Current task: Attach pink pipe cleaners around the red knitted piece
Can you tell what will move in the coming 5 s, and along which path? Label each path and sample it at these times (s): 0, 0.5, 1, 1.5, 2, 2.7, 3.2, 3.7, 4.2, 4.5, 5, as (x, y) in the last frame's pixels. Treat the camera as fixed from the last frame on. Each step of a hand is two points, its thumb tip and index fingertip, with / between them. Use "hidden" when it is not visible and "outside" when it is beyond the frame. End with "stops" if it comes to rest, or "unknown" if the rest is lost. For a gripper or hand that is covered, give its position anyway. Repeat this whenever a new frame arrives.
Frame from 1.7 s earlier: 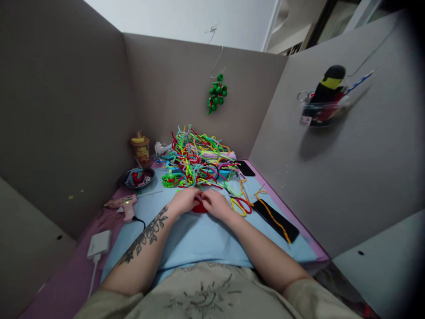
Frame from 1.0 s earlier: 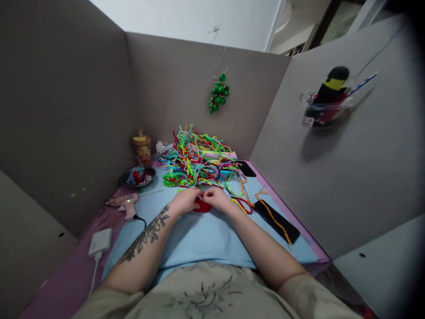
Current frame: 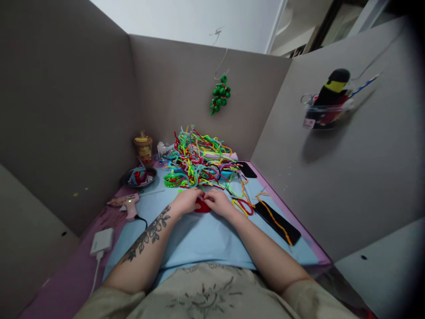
red knitted piece: (204, 206) (203, 205) (204, 206) (205, 204) (204, 205) (202, 204) (206, 202) (194, 200) (197, 196) (198, 197) (195, 194)
pink twisted pipe cleaner: hidden hidden hidden (209, 193) (204, 194) (197, 194) (203, 190) (199, 188) (201, 184) stops
left hand: (198, 206)/(203, 199) (198, 206)/(203, 198) (199, 206)/(203, 198) (199, 205)/(204, 197) (200, 205)/(203, 196) (188, 207)/(188, 210) (202, 203)/(200, 198) (197, 198)/(195, 194) (201, 200)/(200, 194) stops
right hand: (207, 201)/(203, 202) (208, 201)/(203, 199) (209, 199)/(206, 197) (217, 193)/(213, 191) (209, 201)/(204, 198) (211, 198)/(210, 195) (211, 195)/(211, 194) (203, 201)/(201, 199) (208, 198)/(206, 196) stops

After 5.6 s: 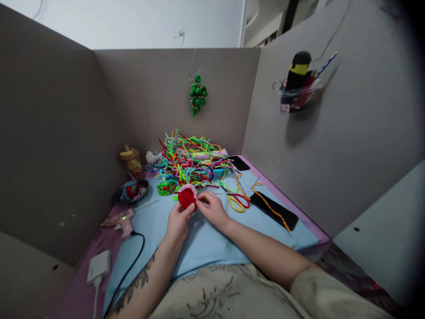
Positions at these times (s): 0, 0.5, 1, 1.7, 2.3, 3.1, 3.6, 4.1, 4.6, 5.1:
red knitted piece: (187, 198) (189, 200) (187, 198) (188, 198) (192, 199) (199, 198) (195, 194) (185, 193) (189, 201) (191, 206)
pink twisted pipe cleaner: (190, 187) (193, 188) (191, 187) (192, 186) (197, 188) (203, 193) (208, 197) (190, 182) (190, 194) (189, 194)
left hand: (196, 205)/(192, 200) (198, 207)/(194, 202) (194, 204)/(191, 199) (196, 205)/(192, 199) (197, 207)/(195, 203) (195, 214)/(205, 209) (197, 212)/(201, 206) (191, 200)/(186, 199) (192, 201)/(190, 196) (195, 203)/(193, 201)

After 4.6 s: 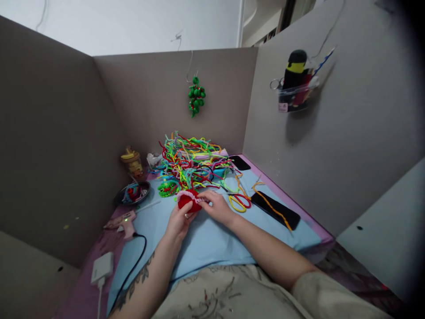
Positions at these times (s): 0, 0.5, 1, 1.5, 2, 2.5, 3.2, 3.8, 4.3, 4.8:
right hand: (200, 202)/(195, 198) (201, 204)/(194, 203) (199, 202)/(195, 200) (203, 196)/(199, 190) (204, 195)/(205, 194) stops

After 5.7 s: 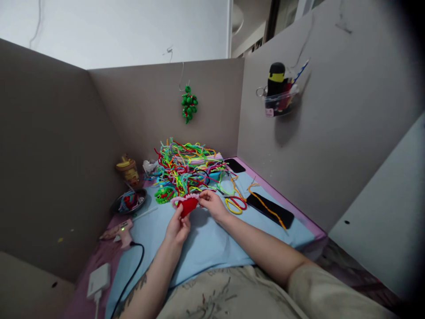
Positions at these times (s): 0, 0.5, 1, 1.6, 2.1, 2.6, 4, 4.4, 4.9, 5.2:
red knitted piece: (188, 206) (192, 206) (191, 206) (190, 206) (189, 206) (191, 205) (191, 207) (190, 206) (192, 206) (199, 192)
pink twisted pipe cleaner: (186, 198) (190, 198) (188, 198) (189, 198) (188, 198) (189, 197) (189, 198) (187, 198) (190, 199) (198, 197)
left hand: (182, 207)/(186, 200) (186, 208)/(190, 204) (183, 207)/(188, 201) (183, 207)/(188, 200) (181, 206)/(186, 200) (183, 207)/(188, 201) (184, 207)/(190, 202) (182, 207)/(188, 201) (185, 208)/(187, 205) (197, 213)/(199, 211)
right hand: (197, 200)/(200, 198) (202, 202)/(203, 198) (200, 200)/(202, 203) (202, 200)/(199, 199) (201, 202)/(197, 200) (201, 201)/(199, 201) (202, 202)/(199, 202) (203, 200)/(199, 200) (196, 205)/(192, 203) (203, 199)/(200, 199)

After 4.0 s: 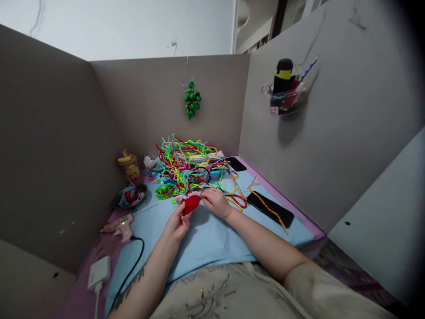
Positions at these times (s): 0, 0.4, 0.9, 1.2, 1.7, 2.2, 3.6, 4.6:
red knitted piece: (191, 204) (190, 203) (192, 202) (200, 189) (191, 194) (189, 196) (185, 202) (189, 206)
pink twisted pipe cleaner: (189, 195) (188, 195) (190, 196) (199, 193) (195, 208) hidden (198, 198) hidden
left hand: (184, 203)/(190, 199) (183, 203)/(188, 197) (185, 204)/(187, 201) (198, 209)/(199, 208) (190, 207)/(193, 204) (194, 210)/(196, 208) (186, 203)/(188, 203) (191, 207)/(195, 205)
right hand: (203, 198)/(200, 199) (203, 197)/(200, 197) (197, 202)/(193, 199) (203, 196)/(201, 196) (203, 202)/(196, 199) (200, 206)/(198, 205) (208, 200)/(203, 190) (196, 209)/(193, 208)

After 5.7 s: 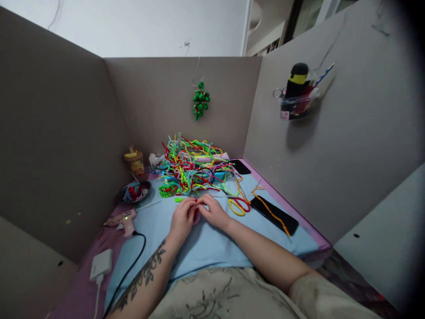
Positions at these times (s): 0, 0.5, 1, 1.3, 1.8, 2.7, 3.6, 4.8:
red knitted piece: (195, 209) (194, 207) (194, 210) (194, 210) (192, 208) (193, 204) (189, 202) (191, 201)
left hand: (194, 207)/(199, 206) (193, 207)/(196, 201) (195, 209)/(195, 206) (196, 210)/(198, 209) (196, 210)/(192, 210) (197, 211)/(197, 215) stops

